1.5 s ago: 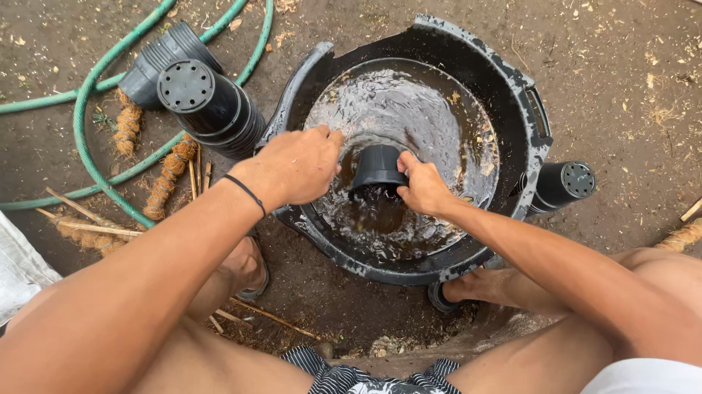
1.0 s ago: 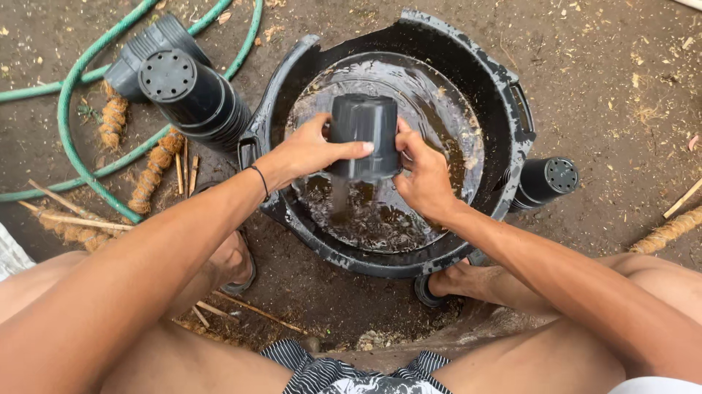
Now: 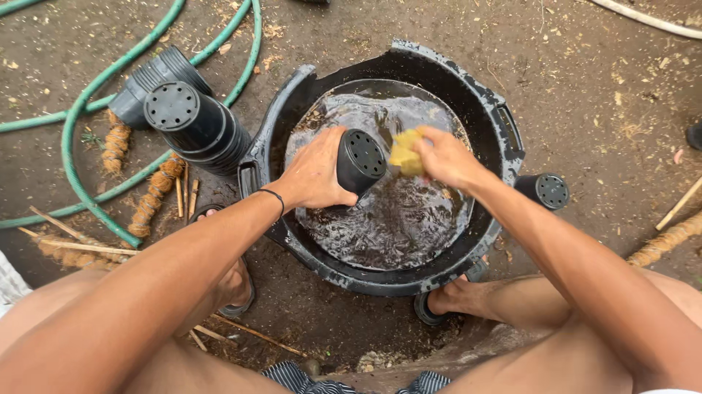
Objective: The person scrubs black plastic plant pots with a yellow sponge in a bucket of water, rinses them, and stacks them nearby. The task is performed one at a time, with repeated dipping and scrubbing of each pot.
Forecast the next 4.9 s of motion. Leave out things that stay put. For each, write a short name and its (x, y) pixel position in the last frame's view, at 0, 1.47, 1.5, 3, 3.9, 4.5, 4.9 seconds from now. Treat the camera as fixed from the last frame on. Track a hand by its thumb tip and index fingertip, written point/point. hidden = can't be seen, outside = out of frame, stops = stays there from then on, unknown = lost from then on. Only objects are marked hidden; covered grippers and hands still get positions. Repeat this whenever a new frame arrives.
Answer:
black plastic plant pot: (360, 162) (358, 120) (357, 118) (369, 91) (368, 130) (358, 128) (353, 127)
yellow sponge: (406, 153) (405, 220) (401, 223) (398, 226) (367, 168) (361, 169) (389, 139)
left hand: (355, 197)/(351, 132) (372, 113)/(331, 101) (373, 112)/(329, 99) (321, 47)/(363, 61) (327, 111)/(363, 114) (304, 113)/(353, 106) (307, 114)/(360, 107)
right hand: (409, 149)/(404, 142) (397, 218)/(403, 210) (396, 210)/(402, 204) (385, 211)/(392, 196) (372, 174)/(365, 161) (370, 180)/(371, 163) (395, 140)/(414, 133)

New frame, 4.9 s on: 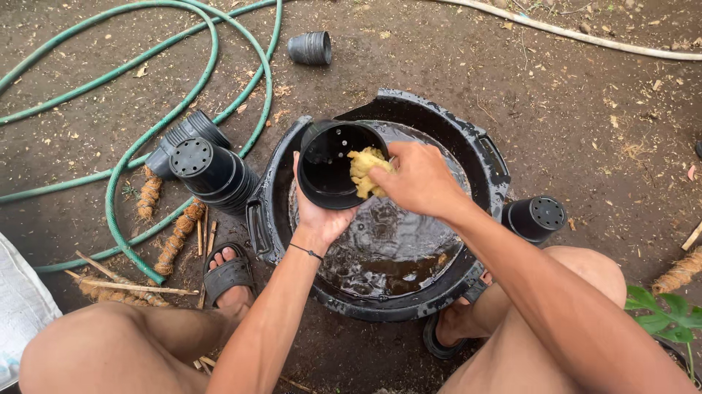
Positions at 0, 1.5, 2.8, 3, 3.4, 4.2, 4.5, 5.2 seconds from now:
black plastic plant pot: (340, 164) (347, 170) (353, 169) (352, 164) (356, 149) (341, 183) (357, 188) (370, 237)
yellow sponge: (369, 172) (364, 182) (369, 130) (375, 158) (336, 183) (409, 180) (412, 185) (418, 194)
left hand: (300, 156)/(346, 147) (311, 148)/(347, 146) (318, 149)/(354, 144) (314, 148)/(345, 141) (307, 156)/(345, 147) (309, 166)/(333, 161) (335, 160)/(331, 175) (292, 209)/(276, 178)
right hand: (373, 172)/(391, 165) (374, 193)/(368, 182) (381, 159)/(376, 135) (382, 171)/(385, 160) (349, 174)/(335, 184) (408, 170)/(412, 139) (382, 178)/(365, 152) (388, 228)/(380, 207)

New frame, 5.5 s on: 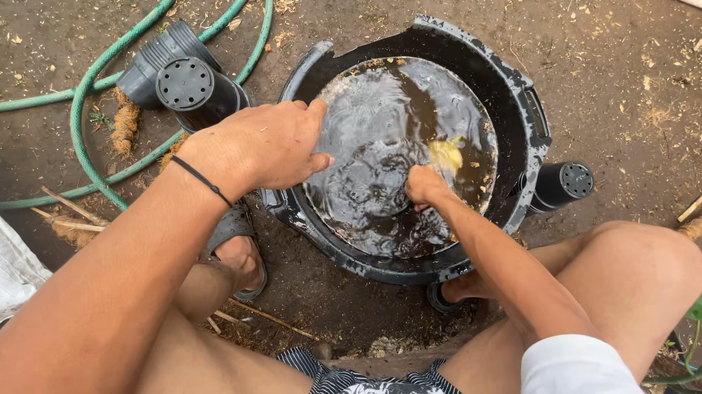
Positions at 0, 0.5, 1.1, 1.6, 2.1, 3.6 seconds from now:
black plastic plant pot: (384, 195) (386, 182) (390, 187) (388, 176) (391, 138) (564, 182)
left hand: (325, 161)/(309, 115) (334, 160)/(323, 108) (349, 168)/(342, 126) (350, 173)/(344, 131) (373, 165)/(333, 140) (354, 191)/(373, 177)
right hand: (410, 182)/(415, 188) (412, 176)/(409, 157) (410, 181)/(417, 181) (409, 180)/(421, 177) (420, 164)/(420, 145) (544, 205)/(578, 180)

